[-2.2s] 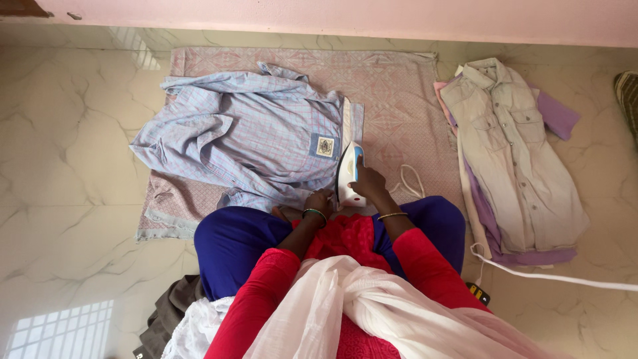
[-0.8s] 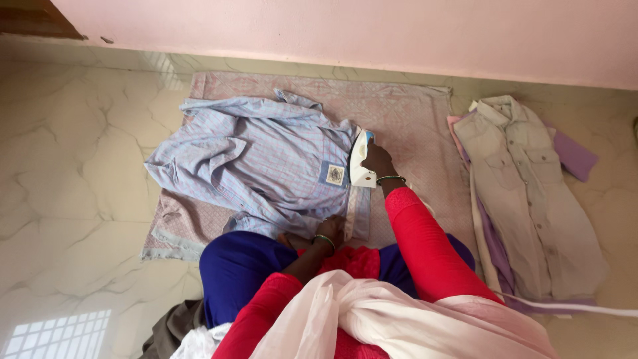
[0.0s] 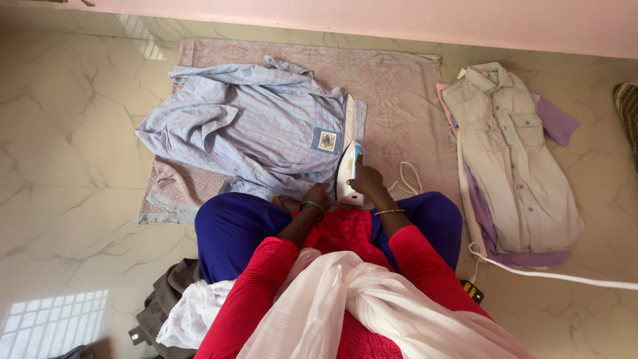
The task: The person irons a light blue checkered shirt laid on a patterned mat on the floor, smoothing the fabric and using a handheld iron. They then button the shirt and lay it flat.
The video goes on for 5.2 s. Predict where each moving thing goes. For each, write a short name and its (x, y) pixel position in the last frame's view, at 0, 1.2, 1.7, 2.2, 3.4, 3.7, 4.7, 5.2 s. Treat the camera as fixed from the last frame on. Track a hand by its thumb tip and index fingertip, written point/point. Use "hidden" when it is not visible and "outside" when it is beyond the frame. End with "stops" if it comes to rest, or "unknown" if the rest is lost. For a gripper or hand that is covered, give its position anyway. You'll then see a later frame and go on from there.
white and blue clothes iron: (350, 174) (350, 112) (349, 123) (350, 160) (353, 109) (356, 108) (357, 157) (400, 114)
left hand: (329, 197)/(329, 183) (331, 210)/(335, 195) (324, 190)/(324, 185) (325, 199)/(325, 188) (334, 201)/(338, 193) (334, 204)/(338, 195) (325, 196)/(328, 187) (326, 196)/(330, 185)
right hand: (348, 183)/(362, 152) (347, 119)/(360, 89) (347, 129)/(362, 99) (349, 170)/(364, 139) (352, 116)/(365, 86) (354, 115)/(367, 84) (355, 152)/(370, 156) (395, 131)/(409, 127)

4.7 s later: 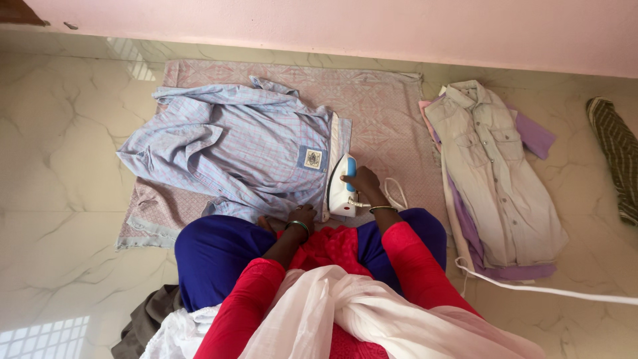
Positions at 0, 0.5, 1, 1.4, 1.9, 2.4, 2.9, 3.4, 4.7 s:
white and blue clothes iron: (343, 185) (384, 140) stops
light blue checkered shirt: (242, 150) (242, 150) (242, 150) (242, 150) (242, 150) (244, 147) (244, 147) (261, 155) (286, 179)
left hand: (312, 224)/(315, 214) (312, 224)/(316, 212) (313, 225)/(316, 211) (312, 224)/(317, 211) (304, 210)/(303, 194) (289, 199)/(273, 184) (245, 184)/(235, 180) (290, 206)/(289, 202) (260, 203)/(256, 202)
right hand: (341, 179)/(356, 182) (380, 158)/(393, 154) (379, 156)/(393, 148) (378, 158)/(397, 148) (338, 194)/(360, 185) (328, 209)/(349, 199) (328, 210)/(345, 203) (363, 177)/(363, 182) (359, 184)/(366, 182)

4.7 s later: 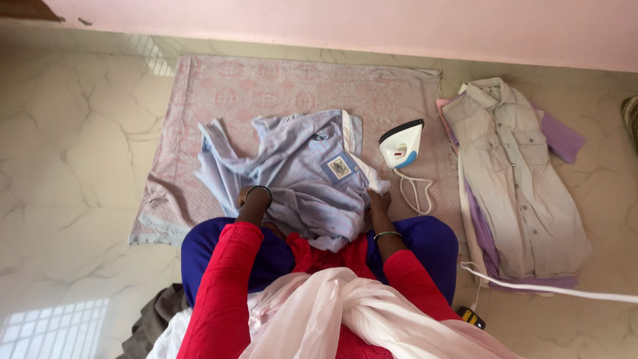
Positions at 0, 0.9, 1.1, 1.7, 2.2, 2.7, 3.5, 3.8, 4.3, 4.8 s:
light blue checkered shirt: (294, 179) (312, 184) (306, 189) (310, 189) (309, 188) (303, 191) (301, 196) stops
left hand: (268, 202)/(264, 201) (280, 177)/(284, 168) (248, 190)/(244, 183) (310, 168)/(296, 146) (279, 158)/(282, 150) (254, 180)/(249, 169) (257, 176)/(250, 172) (256, 173)/(250, 172) (257, 175)/(249, 173) (251, 171)/(248, 169)
right hand: (368, 185)/(375, 183) (375, 189)/(392, 182) (380, 185)/(398, 170) (379, 185)/(384, 168) (392, 171)/(388, 165) (380, 174)/(381, 162) (384, 172)/(388, 170) (390, 171)/(393, 169) (378, 178)/(382, 169) (389, 172)/(390, 174)

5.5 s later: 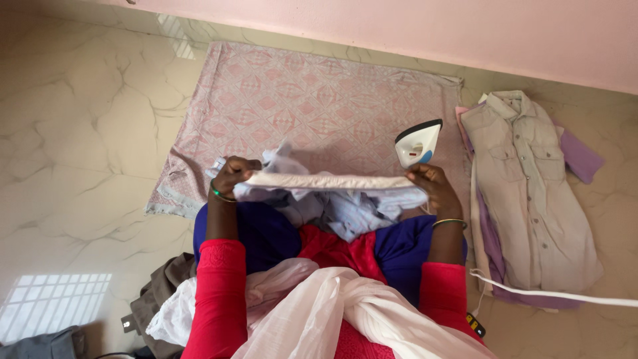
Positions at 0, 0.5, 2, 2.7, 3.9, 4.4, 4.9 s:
light blue checkered shirt: (321, 197) (328, 161) (307, 170) (312, 169) (273, 173) (273, 185) (273, 166)
left hand: (253, 176)/(253, 177) (276, 90)/(280, 84) (296, 187)/(289, 171) (330, 213)/(327, 180) (179, 147)/(175, 147) (290, 152)/(288, 130) (272, 115)/(266, 89)
right hand: (409, 176)/(408, 173) (396, 107)/(398, 105) (318, 222)/(317, 199) (384, 169)/(390, 171) (375, 160)/(374, 154) (366, 160)/(371, 156) (383, 116)/(396, 101)

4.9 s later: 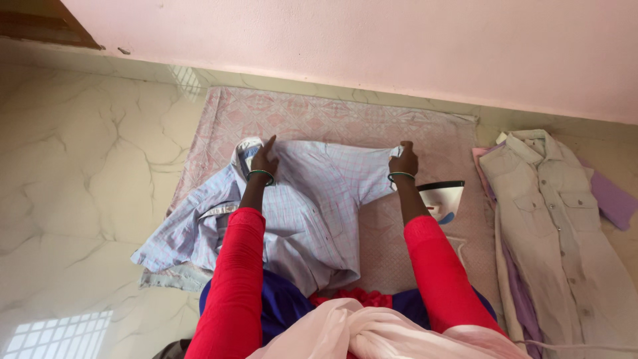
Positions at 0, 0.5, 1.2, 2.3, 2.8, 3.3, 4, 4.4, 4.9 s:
white and blue clothes iron: (442, 201) (442, 201) (442, 201) (442, 201) (442, 201) (431, 189) (430, 186) (429, 181) (428, 190)
light blue checkered shirt: (281, 211) (268, 206) (269, 208) (271, 212) (269, 209) stops
left hand: (279, 159)/(273, 134) (309, 198)/(290, 180) (306, 181)/(292, 188) (318, 209)/(310, 205) (294, 219)/(284, 215) (350, 270)/(357, 237) (351, 247)/(355, 245) (347, 251)/(342, 249) (342, 251)/(345, 245)
right hand: (391, 157)/(404, 143) (370, 185)/(382, 172) (380, 177)/(387, 172) (342, 206)/(357, 182) (340, 207)/(357, 181) (416, 192)/(454, 195) (419, 191)/(433, 186) (416, 190)/(433, 187) (415, 196)/(433, 194)

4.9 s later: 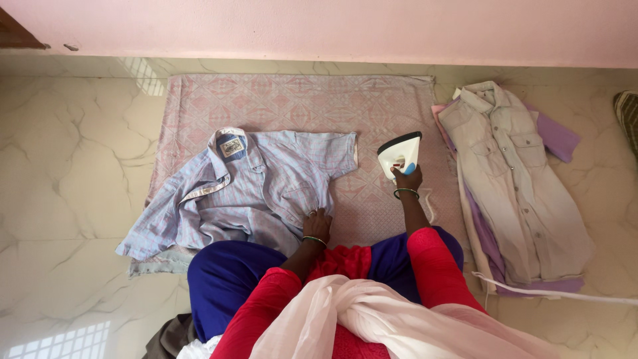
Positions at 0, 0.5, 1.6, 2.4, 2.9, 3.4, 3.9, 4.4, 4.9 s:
white and blue clothes iron: (400, 157) (400, 156) (405, 158) (397, 149) (342, 178) (360, 169) (361, 170) (362, 176) (347, 161)
left hand: (325, 228)/(328, 221) (332, 221)/(327, 217) (326, 230)/(329, 227) (320, 245)/(321, 216) (329, 253)/(335, 226) (329, 251)/(335, 225) stops
right hand: (388, 165)/(405, 161) (397, 174)/(412, 169) (362, 167)/(368, 164) (384, 145)/(404, 138) (337, 161)/(336, 149) (356, 152)/(356, 140) (357, 154)/(358, 142) (367, 175)/(370, 153) (348, 154)/(347, 131)

